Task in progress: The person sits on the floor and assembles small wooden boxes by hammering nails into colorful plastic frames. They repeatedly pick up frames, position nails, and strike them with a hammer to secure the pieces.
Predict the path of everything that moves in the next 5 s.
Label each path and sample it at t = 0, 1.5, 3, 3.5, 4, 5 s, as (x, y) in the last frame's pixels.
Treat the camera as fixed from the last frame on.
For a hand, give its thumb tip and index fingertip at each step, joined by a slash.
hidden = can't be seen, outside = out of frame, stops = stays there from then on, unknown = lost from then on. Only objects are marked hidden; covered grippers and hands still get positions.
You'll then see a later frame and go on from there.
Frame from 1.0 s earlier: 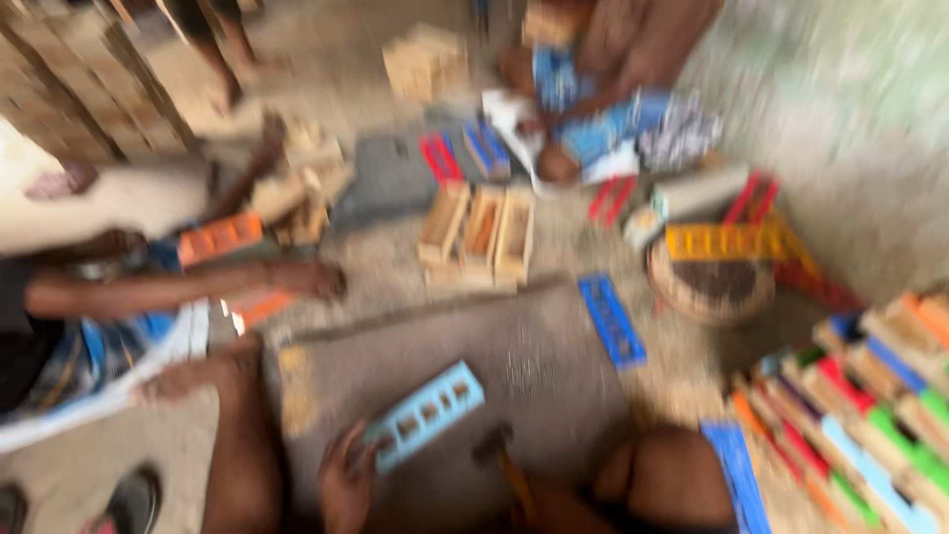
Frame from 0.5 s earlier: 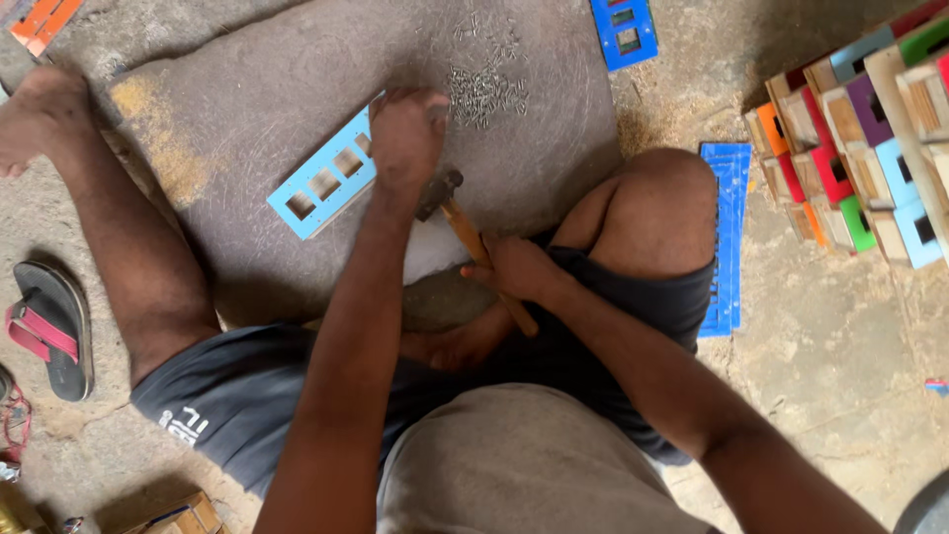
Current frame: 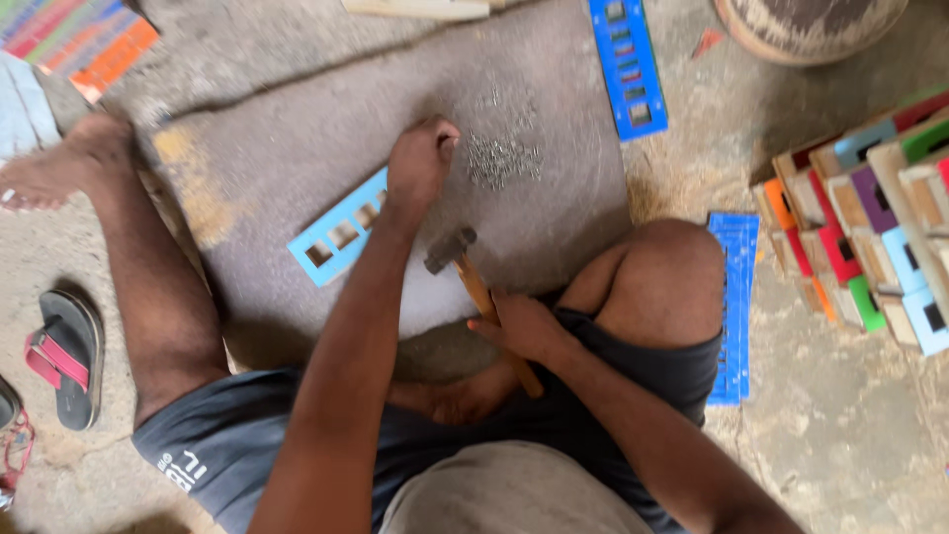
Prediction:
wooden-handled hammer: (480, 300) (328, 332) (454, 333) (438, 372) (438, 372) (480, 350)
wooden box with light blue frame: (348, 225) (364, 221) (356, 220) (328, 256) (327, 253) (323, 261)
left hand: (460, 134)/(457, 127) (343, 271)/(341, 265) (409, 238)/(373, 178) (276, 275)/(275, 276) (273, 262)/(248, 249) (457, 150)/(456, 143)
right hand: (470, 326)/(498, 304) (422, 331)/(427, 307) (487, 334)/(506, 321) (374, 230)/(401, 186) (504, 269)/(505, 248) (460, 327)/(449, 281)

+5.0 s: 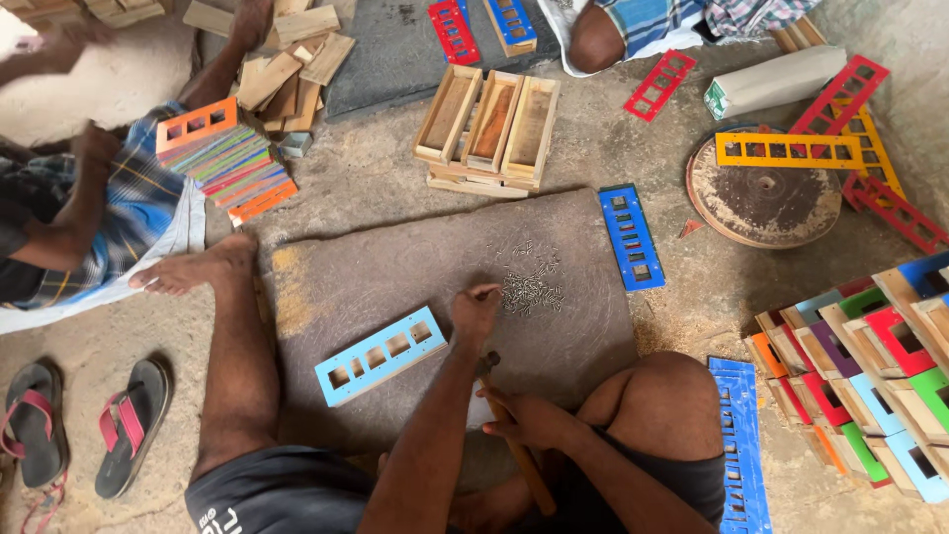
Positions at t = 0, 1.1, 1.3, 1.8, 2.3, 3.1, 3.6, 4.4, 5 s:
wooden-handled hammer: (509, 424) (461, 408) (430, 385) (439, 380) (466, 357) (501, 408) (494, 403) (456, 424) (383, 398)
wooden box with light blue frame: (381, 357) (385, 359) (383, 360) (386, 360) (388, 357) (414, 327) (414, 327) (420, 322) (423, 322)
left hand: (500, 284)/(499, 280) (430, 356)/(431, 351) (433, 353)/(433, 349) (431, 366)/(420, 320) (437, 359)/(420, 310) (511, 301)/(509, 302) (484, 317)/(488, 305) (395, 364)/(394, 358) (401, 367)/(399, 358)
right hand: (487, 432)/(481, 391) (498, 428)/(512, 427) (488, 413)/(494, 391) (500, 414)/(504, 386) (517, 400)/(527, 382) (503, 441)/(516, 443) (502, 438)/(515, 436) (503, 442)/(517, 447) (458, 413)/(470, 399)

